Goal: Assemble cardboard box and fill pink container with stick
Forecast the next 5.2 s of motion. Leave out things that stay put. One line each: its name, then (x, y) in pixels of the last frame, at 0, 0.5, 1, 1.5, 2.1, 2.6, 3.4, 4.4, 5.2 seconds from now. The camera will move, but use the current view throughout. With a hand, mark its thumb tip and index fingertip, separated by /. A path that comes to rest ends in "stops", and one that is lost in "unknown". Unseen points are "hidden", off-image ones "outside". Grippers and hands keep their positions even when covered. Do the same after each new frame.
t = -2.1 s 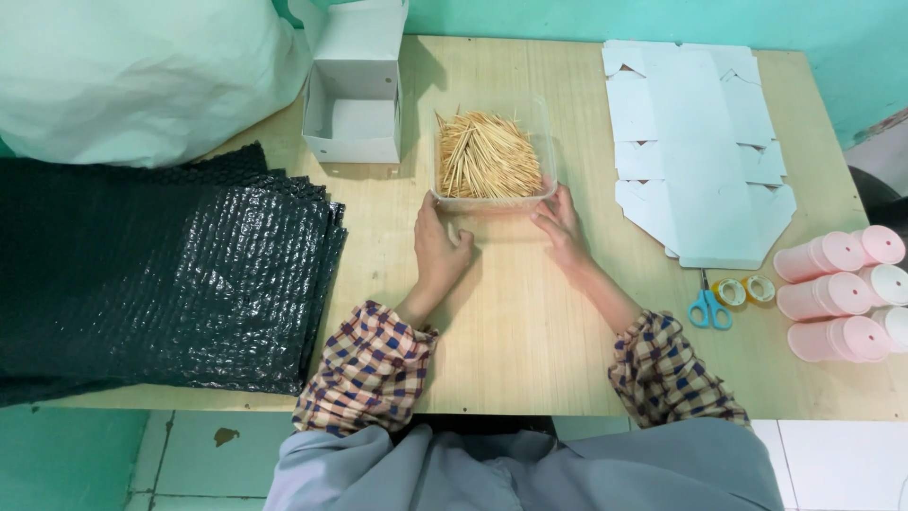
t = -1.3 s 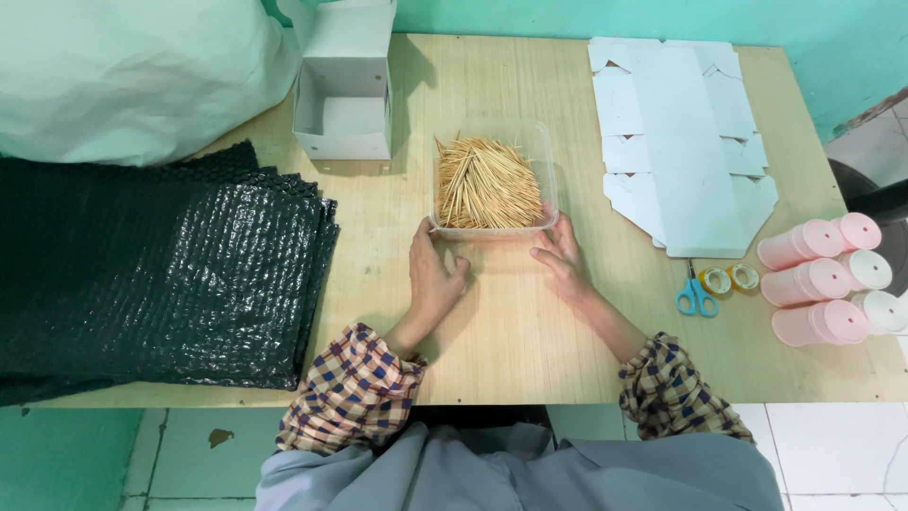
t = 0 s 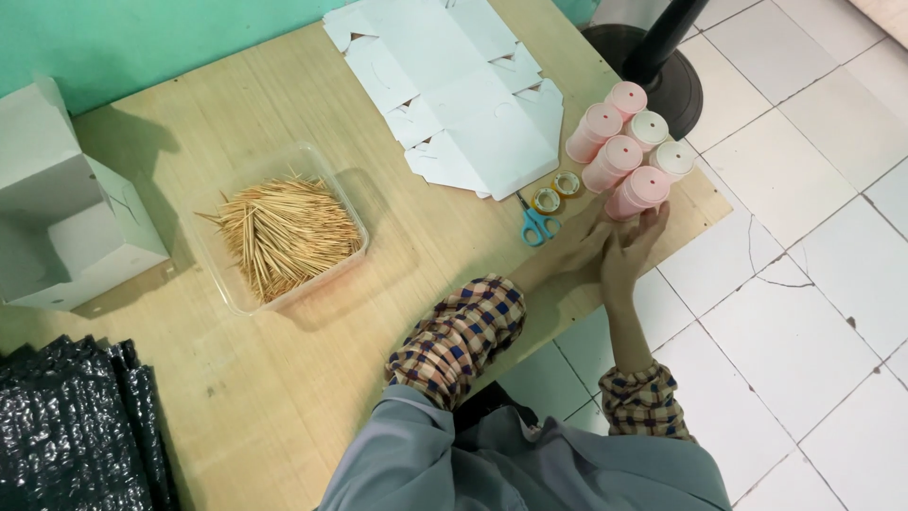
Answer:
pink cylindrical container: (631, 196) (623, 220) (554, 283) (475, 324) (470, 334) (470, 343) (474, 380) (479, 360) (479, 360)
round pink lid: (648, 186) (637, 211) (569, 278) (476, 316) (472, 324) (473, 340) (525, 361) (571, 256) (571, 256)
left hand: (611, 222)/(618, 182) (602, 251)/(609, 202) (546, 306)/(541, 256) (484, 341)/(470, 292) (487, 351)/(473, 295) (491, 363)/(486, 314) (492, 400)/(506, 372) (472, 320)/(467, 296) (451, 239)/(452, 242)
right hand: (606, 229)/(671, 203) (607, 232)/(641, 213) (548, 299)/(584, 253) (477, 337)/(484, 280) (461, 355)/(481, 291) (454, 352)/(483, 320) (544, 369)/(501, 330) (596, 210)/(613, 189) (509, 244)/(504, 238)

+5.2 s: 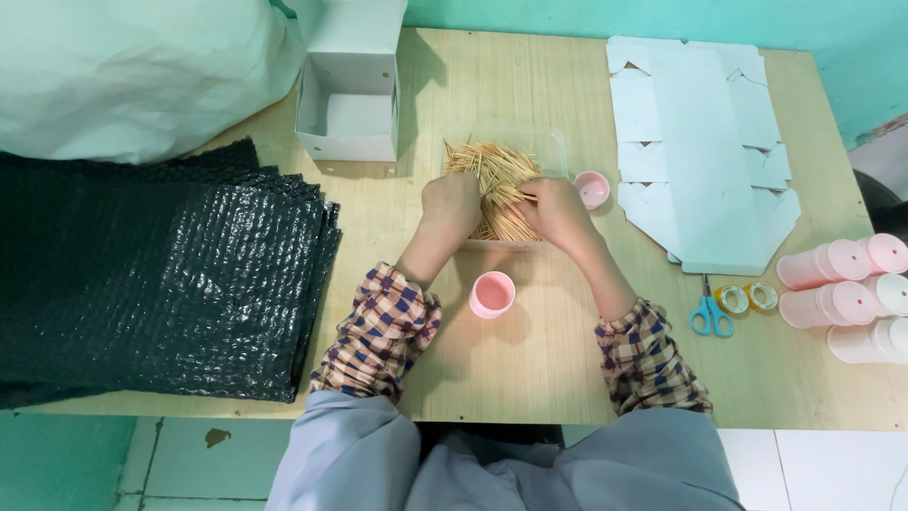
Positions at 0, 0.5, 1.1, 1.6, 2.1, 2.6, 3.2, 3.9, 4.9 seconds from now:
small bunch of toothpicks: hidden (521, 196) (528, 192) (534, 190) (533, 190) (527, 188) (532, 175) (529, 183) (507, 269)
left hand: (465, 201)/(466, 204) (480, 210)/(475, 204) (508, 209)/(518, 212) (515, 215)/(532, 212) (517, 210)/(538, 204) (517, 202)/(535, 199) (496, 200)/(511, 197) (510, 207)/(513, 176) (507, 280)/(514, 278)
right hand: (522, 206)/(517, 200) (523, 197)/(521, 198) (537, 192)/(528, 172) (549, 182)/(543, 162) (538, 194)/(533, 163) (532, 184)/(534, 172) (558, 166)/(557, 156) (552, 177)/(550, 167) (519, 262)/(506, 250)

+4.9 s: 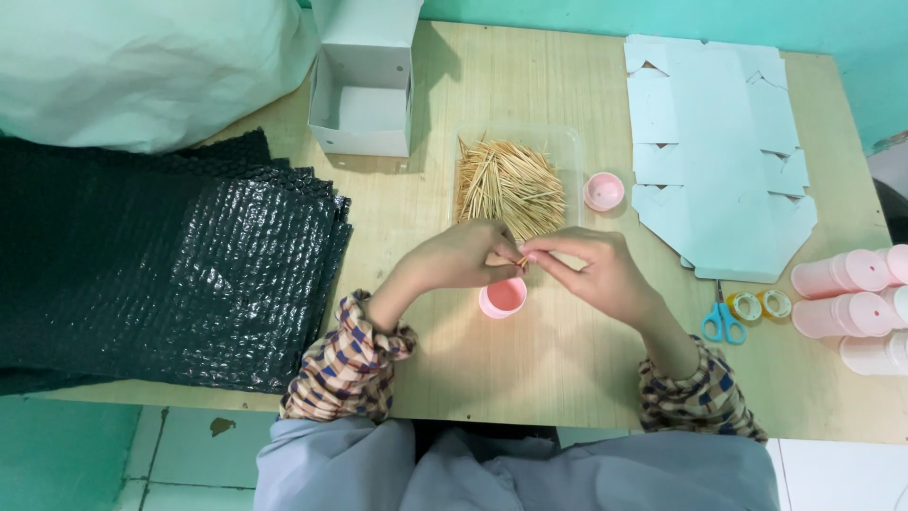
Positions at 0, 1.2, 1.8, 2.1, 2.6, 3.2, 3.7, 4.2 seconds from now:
clear plastic tub of toothpicks: (518, 186) (525, 197) (530, 214) stops
small bunch of toothpicks: (521, 264) (512, 288) (512, 288) (512, 288) (512, 288) (512, 288) hidden hidden
small bunch of toothpicks: hidden hidden (527, 205) (533, 201) (532, 196) (541, 211) (507, 286) hidden
left hand: (520, 275)/(526, 273) (503, 233)/(500, 223) (518, 214)/(519, 204) (535, 198)/(540, 201) (524, 198)/(523, 188) (543, 233)/(550, 223) (511, 302)/(510, 283) (517, 241)/(513, 232)
right hand: (534, 257)/(520, 245) (537, 231)/(537, 225) (544, 212)/(542, 204) (538, 208)/(532, 208) (541, 206)/(547, 180) (542, 218)/(537, 192) (519, 290)/(509, 284) (523, 243)/(529, 233)

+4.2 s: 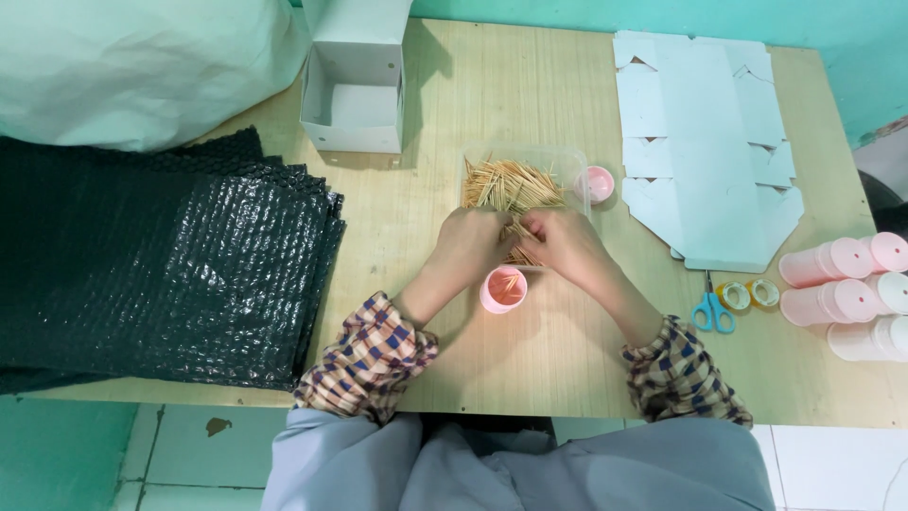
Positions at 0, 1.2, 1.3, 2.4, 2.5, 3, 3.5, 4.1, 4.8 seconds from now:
small bunch of toothpicks: (515, 226) (539, 195) (538, 195) (532, 196) (531, 197) (522, 206) (542, 205) (507, 285) hidden
left hand: (511, 239)/(508, 230) (541, 189)/(543, 185) (542, 189)/(544, 182) (538, 190)/(539, 179) (534, 186)/(536, 177) (516, 165)/(516, 157) (542, 223)/(547, 212) (516, 304)/(507, 281) (525, 240)/(519, 234)
right hand: (517, 241)/(523, 230) (538, 199)/(532, 198) (536, 200)/(529, 200) (530, 206)/(523, 204) (530, 207)/(524, 203) (528, 212)/(520, 206) (547, 205)/(541, 172) (517, 284)/(508, 280) (531, 241)/(528, 231)

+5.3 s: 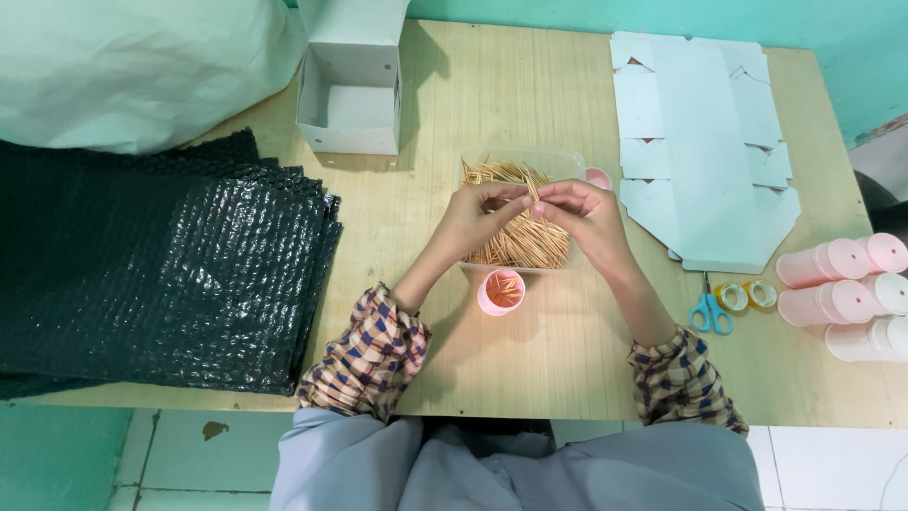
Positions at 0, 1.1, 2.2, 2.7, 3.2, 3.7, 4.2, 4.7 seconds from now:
small bunch of toothpicks: hidden hidden hidden (522, 208) (531, 190) stops
left hand: (526, 202)/(530, 187) (534, 200)/(542, 186) (505, 245)/(504, 237) (513, 227)/(504, 220) (530, 185)/(526, 173) (519, 203)/(519, 164) (535, 184)/(541, 188) (528, 188)/(530, 194)
right hand: (533, 211)/(535, 191) (530, 215)/(546, 187) (531, 238)/(528, 226) (538, 212)/(531, 207) (545, 193)/(535, 193) (548, 188)/(538, 190) (544, 197)/(535, 198) (531, 201)/(531, 198)

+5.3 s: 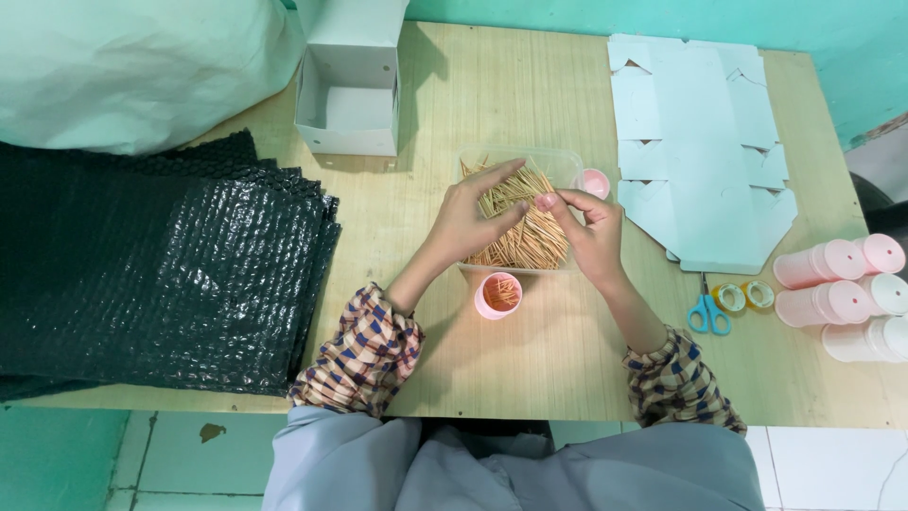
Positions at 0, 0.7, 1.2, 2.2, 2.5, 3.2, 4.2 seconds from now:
small bunch of toothpicks: (533, 200) (512, 275) hidden hidden hidden hidden hidden
small bunch of toothpicks: hidden hidden hidden (532, 186) (526, 194) (519, 184) (502, 284)
left hand: (525, 206)/(529, 164) (505, 285)/(518, 282) (502, 282)/(506, 262) (522, 196)/(514, 181) (523, 191)/(527, 192) (521, 192)/(523, 185) (503, 305)/(501, 276)
right hand: (545, 196)/(538, 198) (503, 293)/(510, 288) (527, 249)/(520, 233) (540, 199)/(552, 176) (529, 216)/(535, 186) (532, 210)/(539, 179) (510, 288)/(504, 273)

